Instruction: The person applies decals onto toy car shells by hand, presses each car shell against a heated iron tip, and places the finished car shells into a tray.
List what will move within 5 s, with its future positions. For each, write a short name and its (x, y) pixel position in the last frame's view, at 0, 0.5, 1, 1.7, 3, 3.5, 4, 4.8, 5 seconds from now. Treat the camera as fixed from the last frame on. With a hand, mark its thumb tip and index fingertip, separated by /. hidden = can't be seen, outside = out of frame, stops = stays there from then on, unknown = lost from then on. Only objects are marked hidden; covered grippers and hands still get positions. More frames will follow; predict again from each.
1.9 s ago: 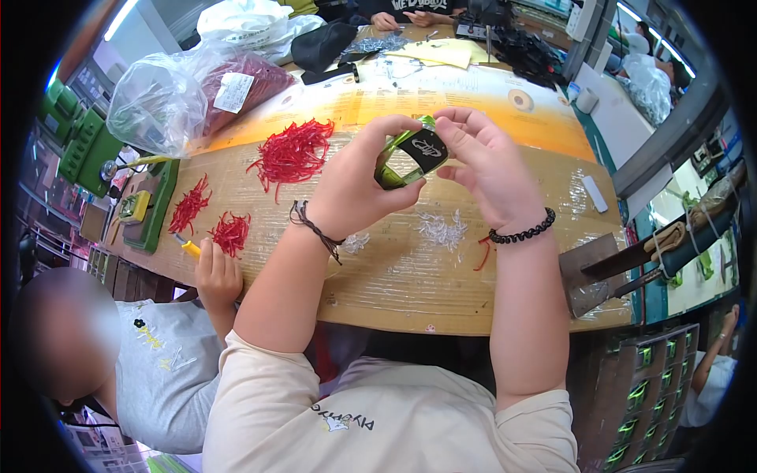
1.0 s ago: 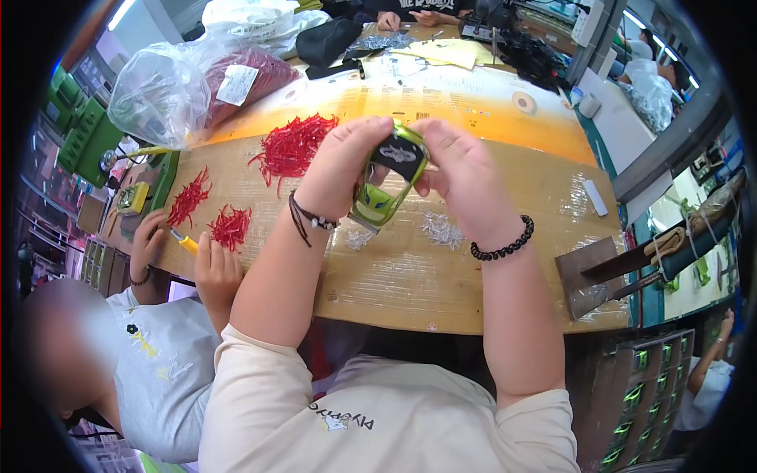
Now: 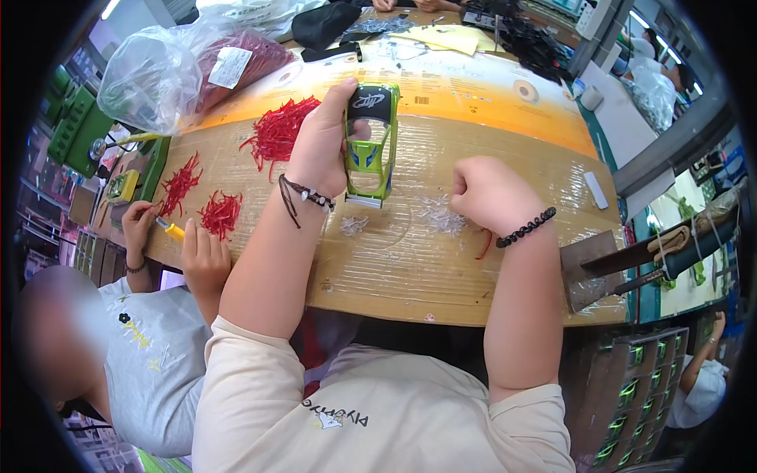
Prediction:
green toy car shell with black hood: (370, 144) (376, 150) (384, 154) (387, 159) (380, 163) (380, 158) stops
left hand: (352, 81)/(361, 96) (367, 86)/(373, 99) (380, 94)/(390, 107) (396, 110)/(380, 137) (390, 106)/(373, 135) (388, 106)/(372, 132) (390, 109)/(372, 135) (383, 102)/(367, 131) (383, 101)/(371, 127)
right hand: (471, 195)/(464, 193) (442, 145)/(450, 147) (435, 130)/(442, 122) (432, 136)/(436, 124) (433, 132)/(433, 120) (437, 126)/(437, 115) (432, 123)/(435, 112) (427, 128)/(432, 121) (427, 125)/(429, 116)

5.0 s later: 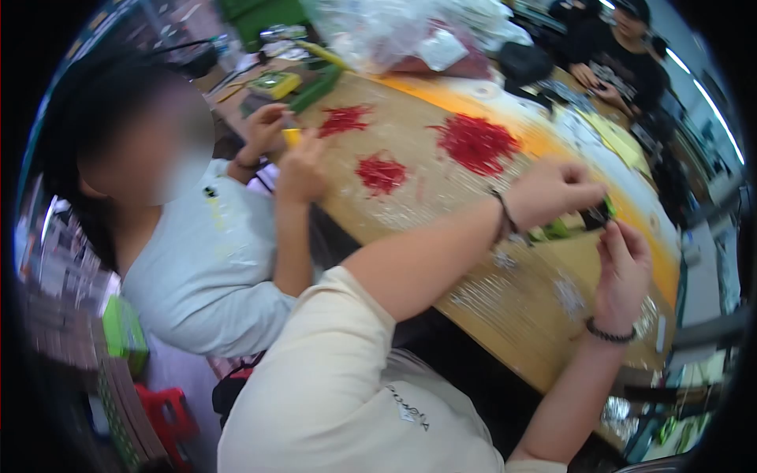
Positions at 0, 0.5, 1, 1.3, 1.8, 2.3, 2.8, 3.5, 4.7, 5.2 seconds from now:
green toy car shell with black hood: (570, 225) (582, 226) (582, 228) (583, 228) (577, 222) (582, 226) (589, 220) (596, 208) (590, 215) (585, 231)
left hand: (600, 192)/(581, 203) (605, 190)/(587, 208) (601, 199)/(581, 213) (604, 195)/(583, 213) (601, 181)/(585, 200) (596, 182)/(582, 208) (595, 180)/(582, 203) (608, 188)/(588, 204) (601, 200)/(594, 203) (608, 215)/(610, 195)
right hand: (611, 226)/(613, 219) (623, 229)/(619, 224) (623, 227)/(619, 224) (622, 228)/(618, 222) (606, 223)/(613, 216) (591, 224)/(617, 210) (593, 220)/(627, 197) (594, 221)/(627, 194) (566, 220)/(606, 180) (584, 223)/(629, 196)

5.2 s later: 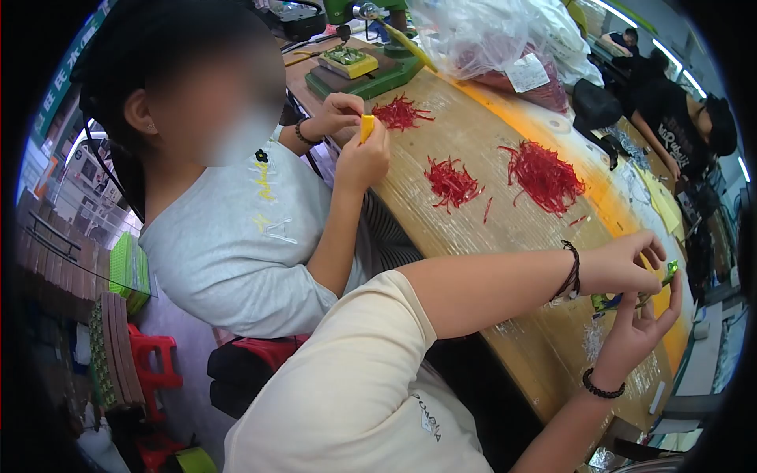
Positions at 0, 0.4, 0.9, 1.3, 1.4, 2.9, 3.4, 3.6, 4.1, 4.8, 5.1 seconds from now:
green toy car shell with black hood: (633, 293) (636, 294) (640, 297) (641, 294) (641, 290) (650, 310) (560, 472) outside outside stops
left hand: (657, 286)/(660, 267) (657, 300)/(660, 281) (660, 298)/(666, 279) (659, 293)/(666, 275) (660, 289)/(668, 273) (641, 309)/(667, 292) (650, 263)/(661, 281) (652, 269)/(663, 286) (651, 256)/(657, 267) stops
right hand: (634, 287)/(675, 272) (642, 294)/(681, 280) (646, 293)/(681, 276) (646, 294)/(681, 276) (648, 295)/(681, 277) (612, 315)/(681, 307) outside/(590, 458) outside outside outside outside

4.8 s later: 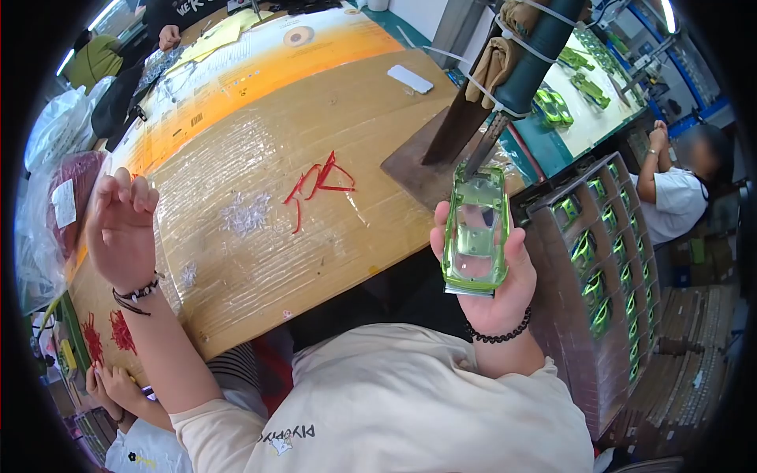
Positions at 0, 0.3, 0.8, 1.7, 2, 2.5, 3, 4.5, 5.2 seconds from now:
green toy car shell with black hood: (477, 229) (472, 224) (457, 224) (473, 225) (470, 223) (570, 284) (600, 355) (599, 344) (599, 344)
left hand: (99, 208)/(112, 189) (101, 208)/(114, 186) (102, 210)/(116, 186) (105, 215)/(120, 183) (103, 216)/(116, 185) (96, 217)/(108, 187) (110, 197)/(120, 193) (116, 208)/(122, 185) (132, 198)/(140, 205)
right hand: (526, 231)/(493, 178) (516, 216)/(493, 174) (503, 209)/(445, 181) (523, 204)/(459, 179) (515, 201)/(455, 181) (593, 297)/(620, 272) (610, 340)/(620, 335) (652, 289)/(652, 290) (633, 371)/(634, 383)

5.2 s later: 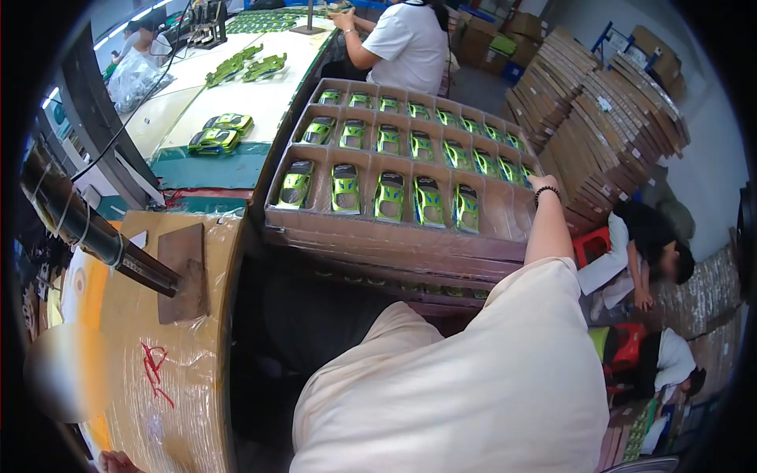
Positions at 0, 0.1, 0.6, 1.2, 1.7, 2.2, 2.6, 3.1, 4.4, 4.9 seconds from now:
green toy car shell with black hood: (530, 176) (533, 174) (488, 139) hidden hidden hidden hidden hidden hidden outside
right hand: (530, 178)/(545, 180) (534, 173)/(550, 178) (486, 166)/(459, 118) unknown

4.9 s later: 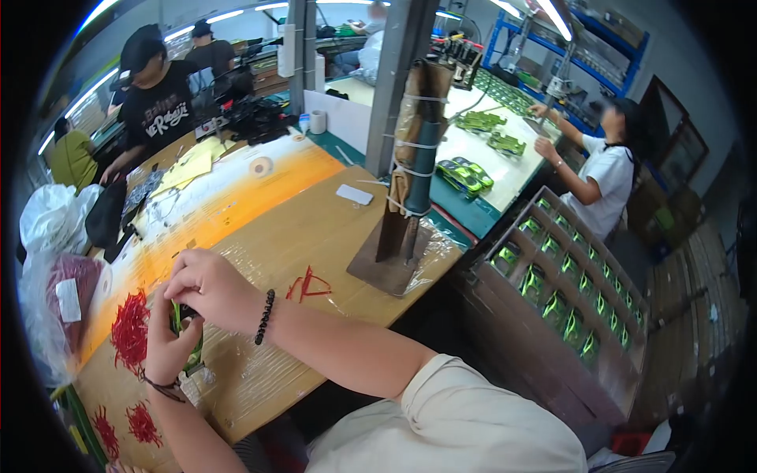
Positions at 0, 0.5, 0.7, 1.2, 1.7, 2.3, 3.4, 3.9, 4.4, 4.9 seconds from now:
green toy car shell with black hood: (187, 331) (192, 336) (191, 333) (186, 319) (186, 323) (182, 322) (182, 336) (189, 339) (168, 320) (169, 315)
left hand: (195, 325)/(181, 282) (202, 327)/(187, 281) (200, 326)/(186, 283) (199, 328)/(189, 289) (197, 328)/(187, 292) (196, 325)/(187, 288) (165, 303)/(177, 282) (178, 309)/(189, 285) (138, 299)/(150, 271) (138, 294)/(151, 268)
right hand: (179, 296)/(175, 294) (188, 297)/(184, 294) (189, 298)/(184, 295) (195, 296)/(184, 294) (189, 295)/(175, 290) (188, 294)/(180, 293) (171, 288)/(164, 282) (174, 296)/(169, 286) (203, 273)/(204, 271) (230, 318)/(232, 318)

